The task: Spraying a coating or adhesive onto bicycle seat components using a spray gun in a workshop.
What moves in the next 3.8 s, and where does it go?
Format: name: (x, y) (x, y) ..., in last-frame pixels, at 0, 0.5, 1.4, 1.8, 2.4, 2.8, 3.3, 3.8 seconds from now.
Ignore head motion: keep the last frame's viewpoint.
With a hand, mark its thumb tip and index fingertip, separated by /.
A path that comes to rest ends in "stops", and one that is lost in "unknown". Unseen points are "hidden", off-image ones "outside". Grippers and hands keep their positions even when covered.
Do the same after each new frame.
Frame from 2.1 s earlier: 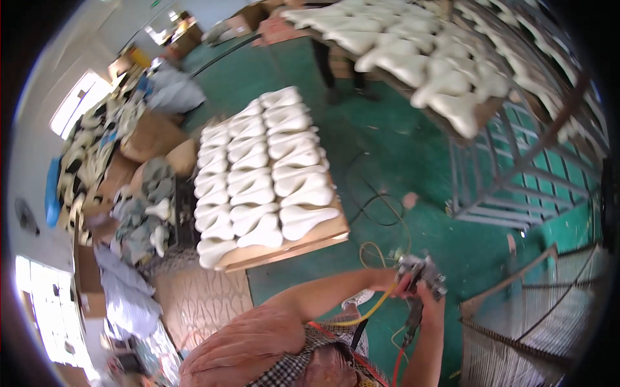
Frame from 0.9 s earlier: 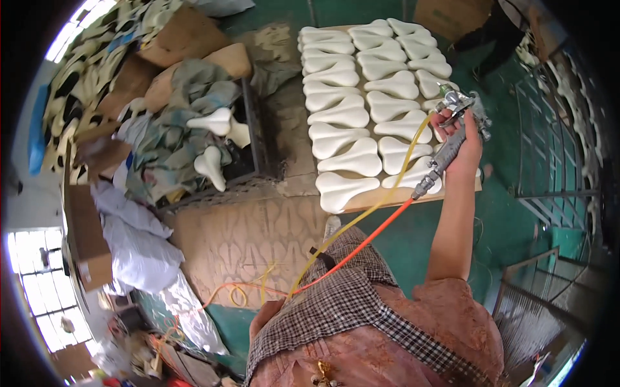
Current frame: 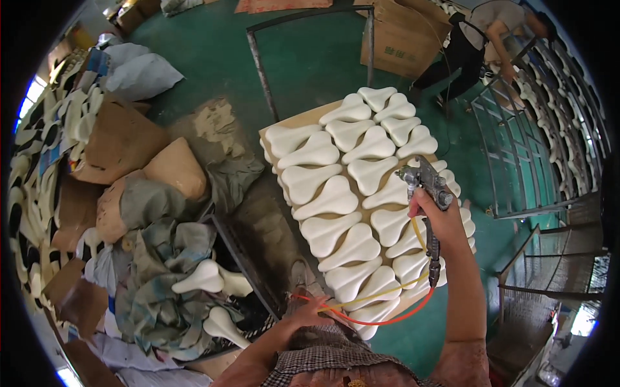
metal spray gun: (428, 184) (402, 122) (353, 132) (323, 138) (424, 141) (397, 163) (390, 175) (398, 204)
yellow and orange hoses: (386, 308) (357, 283) (342, 272) (335, 300) (356, 310) (355, 315) (356, 317) (369, 334)
left hand: (330, 320)/(325, 296) (290, 302)/(282, 298) (274, 311)/(270, 305) (269, 313)/(271, 307) (274, 315)/(273, 310) (279, 320)/(279, 311) (281, 322)/(282, 313) (289, 331)/(290, 323)
right hand: (420, 191)/(416, 195) (390, 126)/(396, 127) (341, 139)/(344, 134) (312, 148)/(317, 138) (401, 143)/(407, 143) (387, 167)/(391, 161) (370, 188)/(377, 172) (390, 212)/(393, 198)

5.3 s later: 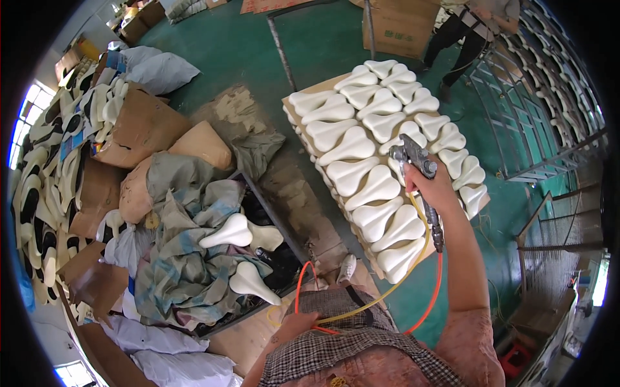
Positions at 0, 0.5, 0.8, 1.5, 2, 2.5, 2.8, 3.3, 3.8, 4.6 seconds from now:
metal spray gun: (416, 159) (464, 160) (467, 162) (425, 212) (495, 191) (501, 198) (454, 230) (454, 239) (496, 242) (471, 277)
yellow and orange hoses: (402, 300) (425, 290) (421, 290) (409, 323) (450, 306) (452, 313) (427, 328) (421, 337) (438, 336) (422, 360)
left hand: (315, 324)/(319, 317) (326, 317)/(329, 312) (325, 320)/(328, 316) (321, 332)/(322, 330) (350, 342)/(354, 337) (357, 350)/(359, 344) (349, 360)/(350, 352) (343, 364)/(343, 356) (346, 359)/(347, 352) (336, 366)/(337, 360)
right hand: (407, 166)/(406, 163) (457, 162)/(456, 168) (455, 168)/(456, 175) (418, 224)/(417, 215) (485, 192)/(485, 195) (490, 203)/(489, 199) (445, 240)/(443, 230) (444, 247)/(445, 245) (487, 247)/(486, 243) (460, 284)/(460, 285)

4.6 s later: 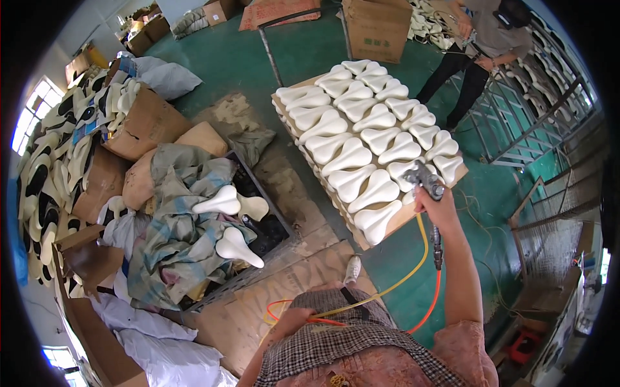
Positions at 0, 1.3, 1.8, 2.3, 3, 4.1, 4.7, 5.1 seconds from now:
metal spray gun: (427, 182) (454, 209) (430, 231) (486, 224) (449, 258) (493, 255) (464, 283) (468, 270)
yellow and orange hoses: (403, 298) (435, 313) (418, 332) (435, 332) (420, 338) (442, 340) (423, 355) (440, 341)
left hand: (313, 320)/(315, 316) (348, 332)/(342, 328) (336, 345)/(331, 339) (339, 342)/(336, 335) (335, 346)/(332, 339) (349, 347)/(346, 340) (339, 355)/(338, 348) (366, 349)/(363, 341)
right hand: (417, 188)/(420, 193) (447, 217)/(445, 208) (423, 242)/(422, 233) (477, 225)/(477, 222) (440, 267)/(439, 253) (484, 258)/(484, 256) (453, 290)/(455, 275) (459, 279)/(459, 263)

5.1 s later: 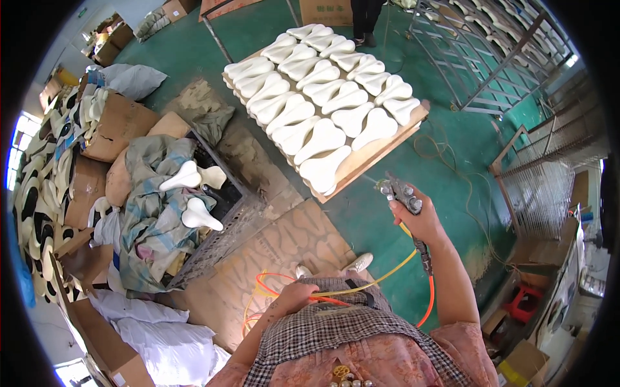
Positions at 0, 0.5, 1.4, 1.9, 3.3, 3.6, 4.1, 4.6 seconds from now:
metal spray gun: (403, 195) (476, 178) (472, 122) (475, 112) (486, 112) (503, 136) (509, 156) (494, 118)
yellow and orange hoses: (392, 288) (439, 255) (441, 144) (452, 129) (489, 128) (502, 146) (504, 161) (493, 132)
wooden board of white foam bicycle saddles: (322, 95) (322, 95) (327, 103) (328, 101) (372, 61) (398, 51) (433, 33) (448, 23)
left hand: (317, 301)/(315, 292) (379, 231)/(380, 227) (354, 182)/(359, 177) (351, 173)/(353, 164) (408, 89)/(415, 85) (425, 93)/(428, 89) (450, 83)/(452, 80) (473, 120)/(479, 130)
right hand: (391, 206)/(391, 189) (470, 184)/(465, 174) (470, 125)/(467, 127) (470, 112)/(466, 109) (486, 110)/(481, 112) (500, 134)/(498, 136) (507, 153)/(506, 156) (502, 106)/(498, 102)

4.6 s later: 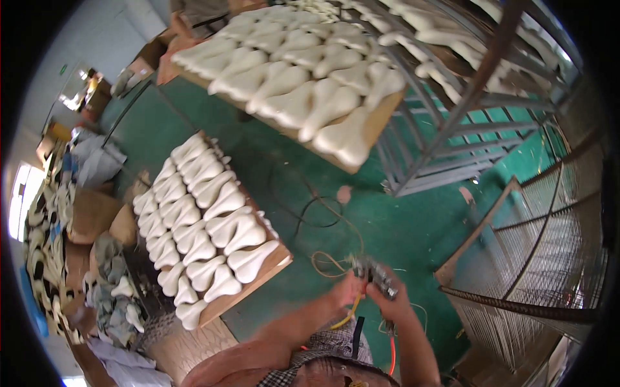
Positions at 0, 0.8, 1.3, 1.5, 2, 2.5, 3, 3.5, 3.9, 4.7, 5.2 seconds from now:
metal spray gun: (378, 278) (122, 299) (113, 280) (98, 265) (90, 218) (94, 196) (93, 202) (90, 202) (86, 214) (85, 215) (91, 223)
yellow and orange hoses: (349, 317) (184, 381) (147, 347) (136, 332) (117, 276) (112, 268) (112, 272) (110, 273) (110, 273) (112, 281) (121, 295)
left hand: (350, 267)/(365, 278) outside (148, 358)/(157, 365) (141, 332)/(147, 339) (133, 299)/(137, 308) (130, 299)/(134, 307) (131, 301)/(135, 309) (130, 303)/(134, 311) (130, 305)/(134, 313) (132, 306)/(136, 313) (137, 316)/(141, 322)
right hand: (367, 288)/(370, 270) (114, 298)/(117, 290) (112, 284)/(118, 285) (99, 270)/(105, 270) (89, 222)/(94, 221) (94, 201)/(98, 199) (92, 205)/(96, 206) (90, 207)/(95, 205) (85, 220)/(90, 219) (84, 218)/(89, 220) (90, 226)/(95, 228)

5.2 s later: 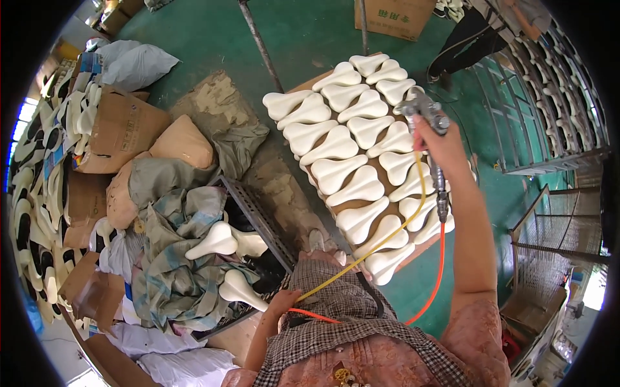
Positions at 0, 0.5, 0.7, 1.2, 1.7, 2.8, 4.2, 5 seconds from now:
metal spray gun: (426, 111) (401, 138) (383, 148) (431, 153) (464, 162) (461, 197) (458, 234) (426, 272)
yellow and orange hoses: (395, 259) (385, 280) (376, 288) (378, 295) (387, 292) (388, 311) (375, 332) (370, 343)
left hand: (299, 290)/(295, 299) (298, 310)/(295, 315) (291, 317)/(290, 324) (288, 321)/(286, 328) (291, 320)/(288, 326) (287, 328)/(284, 332) (276, 332)/(273, 335) (276, 334)/(272, 335)
right hand: (417, 116)/(419, 124) (389, 150)/(390, 149) (370, 157)/(371, 155) (420, 152)/(419, 164) (445, 161)/(444, 167) (447, 198)/(445, 203) (441, 236)/(441, 235) (407, 280)/(410, 271)

